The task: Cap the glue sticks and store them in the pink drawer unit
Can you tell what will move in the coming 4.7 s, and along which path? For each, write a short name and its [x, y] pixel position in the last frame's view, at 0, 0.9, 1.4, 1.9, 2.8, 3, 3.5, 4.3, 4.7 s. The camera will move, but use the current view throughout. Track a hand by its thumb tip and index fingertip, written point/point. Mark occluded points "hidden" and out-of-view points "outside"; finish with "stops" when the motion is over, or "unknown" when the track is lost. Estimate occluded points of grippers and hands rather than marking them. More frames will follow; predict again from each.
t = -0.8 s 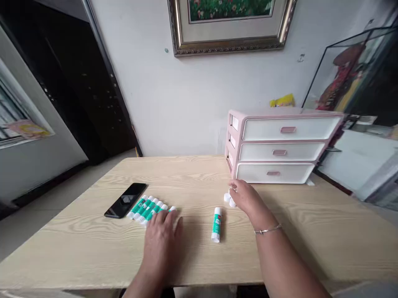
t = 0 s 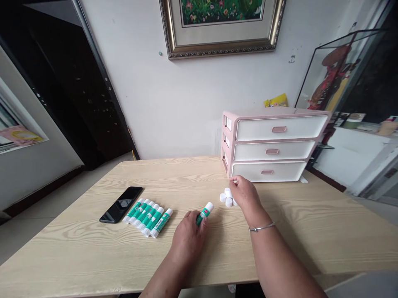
green and white glue stick: [203, 215] [198, 215] [198, 214] [201, 221] [191, 226] stops
white glue stick cap: [210, 206] [205, 206] [206, 205] [221, 201] [243, 195] [241, 194] hidden hidden hidden
left hand: [204, 217]/[204, 219] [200, 216]/[200, 219] [200, 218]/[200, 214] [206, 221]/[206, 229] [195, 225]/[198, 234] stops
right hand: [232, 183]/[229, 182] [229, 194]/[226, 193] [204, 193]/[205, 205] [202, 207]/[194, 209] [244, 199]/[237, 193] [244, 196]/[237, 191] [231, 194]/[225, 192] [233, 197]/[227, 196] [233, 196]/[229, 197]

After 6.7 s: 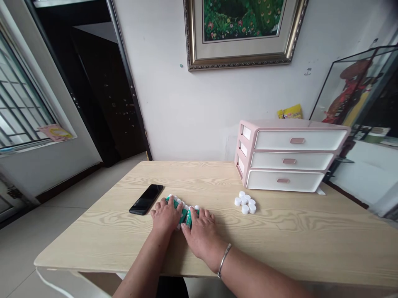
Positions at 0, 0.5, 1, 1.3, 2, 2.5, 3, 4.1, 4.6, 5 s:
green and white glue stick: [194, 215] [202, 210] [210, 205] stops
green and white glue stick: [179, 215] [185, 217] [191, 220] [195, 224] [195, 223] [195, 223] [195, 223] [195, 223] [195, 223] hidden
green and white glue stick: [183, 215] [188, 230] [196, 237] [195, 232] stops
green and white glue stick: [188, 218] [206, 216] [210, 222] [212, 225] [212, 220] stops
left hand: [180, 203]/[172, 197] [196, 210]/[194, 200] [195, 203]/[199, 198] [195, 208]/[199, 200] [190, 198]/[193, 196] [173, 168]/[194, 186] [181, 162]/[187, 192] [177, 166]/[182, 192] [177, 167]/[183, 193] [181, 173]/[186, 202]
right hand: [184, 225]/[191, 208] [208, 223]/[202, 206] [195, 243]/[196, 210] [203, 238]/[200, 212] [217, 203]/[215, 197] [236, 164]/[227, 187] [238, 164]/[235, 191] [237, 165]/[233, 189] [237, 166]/[233, 190] [234, 172]/[231, 198]

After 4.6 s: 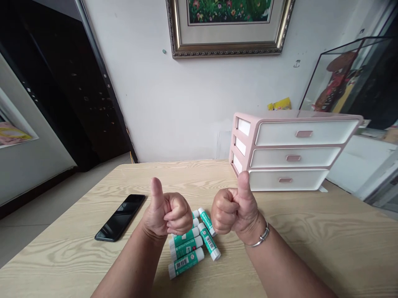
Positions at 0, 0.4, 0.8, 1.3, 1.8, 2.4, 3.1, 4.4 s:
left hand: [156, 178]/[165, 217] [160, 189]/[170, 236] [163, 186]/[171, 236] [164, 182]/[171, 228] [162, 181]/[171, 226] [162, 181]/[171, 225] [161, 180]/[171, 223] [184, 217]/[185, 220]
right hand: [239, 171]/[236, 205] [238, 179]/[237, 221] [236, 176]/[237, 216] [237, 175]/[239, 216] [235, 174]/[236, 213] [236, 174]/[236, 212] [233, 176]/[231, 212] [246, 199]/[243, 198]

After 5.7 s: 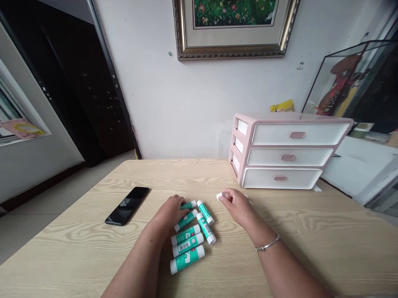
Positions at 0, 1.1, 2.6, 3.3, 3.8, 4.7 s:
green and white glue stick: [186, 206] [185, 204] [195, 199] [194, 202] [176, 193] hidden
white glue stick cap: [220, 196] [189, 263] [204, 194] [201, 198] [181, 189] hidden
left hand: [187, 208]/[187, 207] [190, 205]/[186, 206] [199, 204]/[202, 199] [201, 205]/[203, 202] [184, 189]/[179, 203] unknown
right hand: [219, 197]/[219, 196] [193, 269]/[191, 258] [208, 196]/[206, 190] [204, 202]/[200, 191] [225, 187]/[222, 180] [246, 175]/[241, 175]

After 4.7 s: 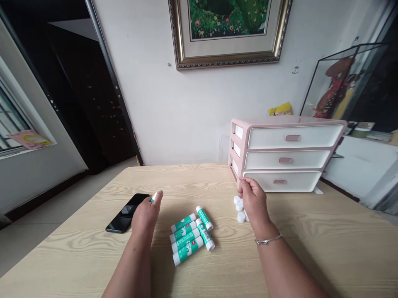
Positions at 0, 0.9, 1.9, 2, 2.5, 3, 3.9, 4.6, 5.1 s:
green and white glue stick: [183, 223] [183, 223] [183, 219] [184, 219] [182, 217] [178, 205] [190, 210] [181, 208] [161, 210]
white glue stick cap: [237, 199] hidden hidden hidden hidden [236, 202] [198, 205] [187, 202] [162, 200]
right hand: [243, 180]/[239, 180] [235, 199]/[235, 196] [234, 197]/[231, 190] [233, 196]/[231, 189] [236, 205]/[234, 199] [236, 203]/[232, 198] [204, 208]/[198, 198] [207, 203]/[206, 191] [214, 198]/[209, 195]

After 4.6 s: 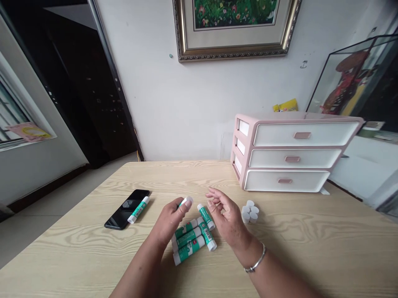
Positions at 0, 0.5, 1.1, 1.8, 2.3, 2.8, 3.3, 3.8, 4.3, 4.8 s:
green and white glue stick: [183, 207] [161, 208] [155, 204] [147, 206] [146, 209] [144, 212] stops
white glue stick cap: [188, 201] [162, 198] [159, 199] [151, 202] stops
left hand: [189, 200]/[186, 214] [163, 194]/[164, 205] [156, 206]/[154, 207] [150, 205]/[145, 203] [162, 198]/[158, 200] [185, 207]/[182, 208] [201, 212]/[201, 203] [213, 214]/[211, 208] [220, 212]/[214, 214] [215, 211]/[214, 209]
right hand: [210, 202]/[208, 190] [217, 197]/[212, 193] [235, 185]/[232, 181] [237, 184]/[233, 181] [248, 189]/[245, 190] [249, 201]/[249, 198] [247, 200]/[249, 198] [248, 202]/[249, 202] [246, 200]/[249, 203] unknown

